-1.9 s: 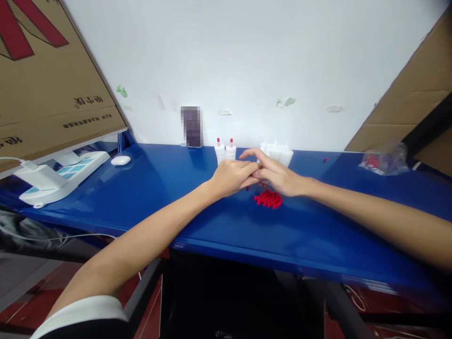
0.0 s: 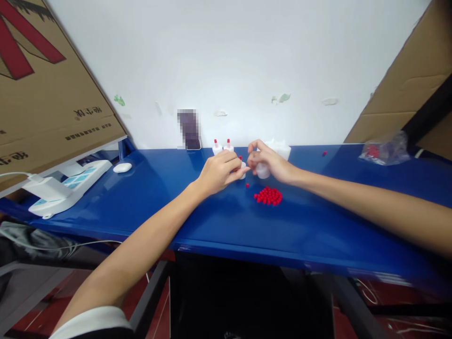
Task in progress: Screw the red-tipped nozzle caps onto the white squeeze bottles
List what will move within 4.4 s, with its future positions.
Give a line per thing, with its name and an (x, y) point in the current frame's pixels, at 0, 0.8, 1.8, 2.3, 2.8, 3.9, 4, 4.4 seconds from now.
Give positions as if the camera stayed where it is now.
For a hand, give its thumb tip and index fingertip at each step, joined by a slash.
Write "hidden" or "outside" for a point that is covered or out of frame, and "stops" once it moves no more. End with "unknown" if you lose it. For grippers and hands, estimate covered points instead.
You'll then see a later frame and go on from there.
white nozzle cap with red tip: (263, 170) (258, 177) (256, 166) (253, 158) (256, 155) hidden hidden hidden
left hand: (248, 170)/(237, 173) (249, 171)/(234, 177) (252, 174)/(236, 180) (264, 188)/(249, 186) (256, 176)/(239, 178) (252, 175)/(251, 173) (251, 175)/(251, 173) (250, 173)/(254, 169)
right hand: (251, 161)/(251, 154) (258, 173)/(264, 170) (250, 175)/(264, 173) (247, 163)/(251, 168) (253, 165)/(246, 158) (242, 177)/(254, 178) (241, 174)/(255, 178) (247, 171)/(258, 176)

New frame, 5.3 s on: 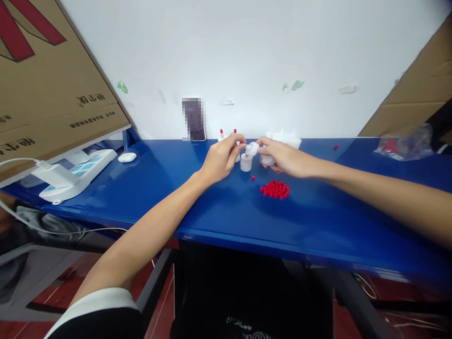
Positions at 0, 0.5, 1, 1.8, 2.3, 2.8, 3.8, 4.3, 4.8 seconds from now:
white squeeze bottle: (246, 163) (246, 163) (247, 161) (246, 161) (246, 160) (246, 160) (245, 152) (242, 148) (240, 145)
white nozzle cap with red tip: (251, 149) (248, 148) (247, 148) (247, 149) (247, 150) (247, 150) (246, 142) (244, 137) (243, 134)
white nozzle cap with red tip: hidden hidden hidden hidden hidden hidden (269, 136) (272, 145) (271, 144)
left hand: (246, 146)/(245, 146) (248, 139)/(247, 140) (253, 147)/(250, 143) (260, 160)/(265, 151) (233, 142)/(235, 156) (229, 153)/(229, 158) (241, 169)/(250, 161) (243, 166)/(248, 152) (225, 151)/(223, 160)
right hand: (256, 150)/(255, 156) (260, 143)/(255, 148) (258, 150)/(260, 156) (254, 157)/(262, 166) (260, 116)/(262, 130) (238, 126)/(243, 142) (264, 134)/(271, 140) (267, 155)/(266, 153) (276, 154)/(265, 143)

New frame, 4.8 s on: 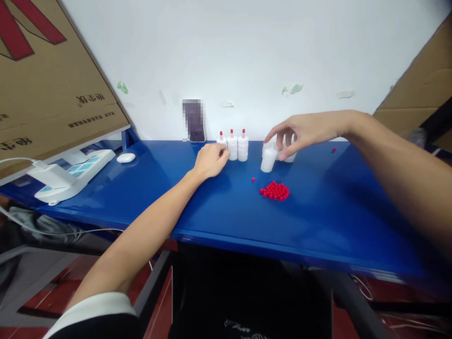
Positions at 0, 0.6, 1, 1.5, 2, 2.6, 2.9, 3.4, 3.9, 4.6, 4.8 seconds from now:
white squeeze bottle: (268, 158) (265, 161) (262, 162) (251, 162) (250, 163) (258, 170) (257, 170) hidden hidden hidden hidden
white nozzle cap with red tip: (270, 146) (266, 149) (264, 152) (252, 154) (249, 159) (236, 162) (230, 164) (221, 166) (225, 162) stops
small red tip: (254, 179) (254, 179) hidden hidden hidden hidden hidden hidden (223, 157) stops
left hand: (226, 152)/(223, 162) (226, 156)/(230, 157) (257, 181)/(249, 181) (245, 157)/(242, 160) (244, 156)/(243, 157) (249, 166)/(246, 168) (248, 166)/(243, 171) (221, 163)/(210, 164) (227, 159)/(215, 166) (270, 197)/(256, 191) (269, 196)/(255, 192)

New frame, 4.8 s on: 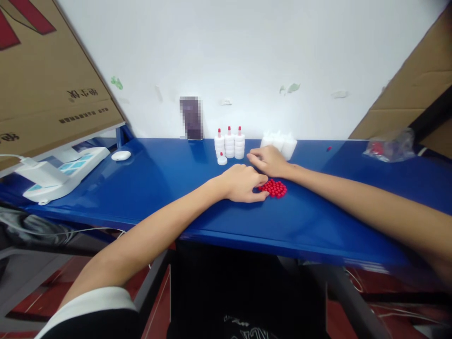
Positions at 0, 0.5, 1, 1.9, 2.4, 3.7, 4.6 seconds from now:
left hand: (267, 194)/(253, 190) (268, 191)/(255, 190) (266, 190)/(254, 191) (258, 179)/(243, 185) (251, 164)/(243, 173) (245, 166)/(239, 173) (246, 168)/(240, 174)
right hand: (249, 156)/(260, 163) (248, 157)/(260, 163) (247, 157)/(259, 164) (247, 156)/(259, 164) (243, 149)/(250, 171) (244, 164)/(252, 174) (247, 165)/(256, 174)

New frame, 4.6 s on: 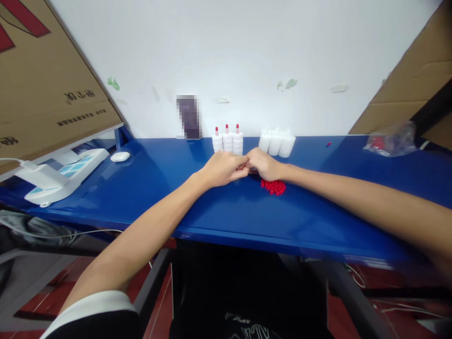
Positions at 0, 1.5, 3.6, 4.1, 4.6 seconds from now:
white squeeze bottle: hidden hidden (252, 160) (252, 159) (243, 156)
left hand: (244, 167)/(238, 172) (219, 140)/(208, 152) unknown
right hand: (245, 164)/(254, 172) (244, 161)/(246, 169) (245, 156)/(247, 167) (244, 156)/(246, 167) (225, 152)/(225, 146)

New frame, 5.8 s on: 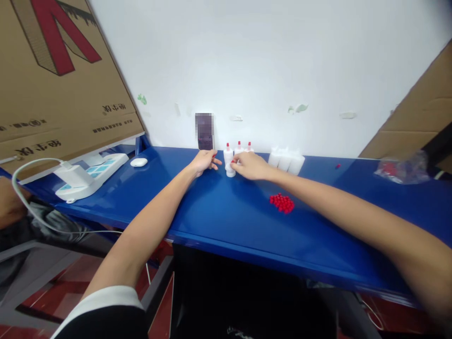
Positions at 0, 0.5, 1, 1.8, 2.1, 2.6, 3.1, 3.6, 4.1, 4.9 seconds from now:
white squeeze bottle: (241, 165) (244, 165) (247, 166) hidden hidden (254, 164) (252, 171) (252, 170) (253, 170) (257, 159)
left hand: (218, 151)/(218, 156) (221, 153)/(219, 162) (240, 152)/(230, 161) (244, 166)/(240, 168) (245, 165)/(239, 169) (254, 166)/(247, 167) (256, 167)/(250, 169) (228, 140)/(224, 151) (237, 153)/(229, 160) (235, 154)/(226, 163)
right hand: (232, 165)/(234, 169) (231, 164)/(234, 170) (236, 158)/(238, 159) (241, 166)/(240, 161) (245, 163)/(242, 161) (250, 135)/(245, 150) (253, 131)/(239, 157) (243, 152)/(246, 156) (244, 154)/(247, 160) (250, 147)/(253, 161)

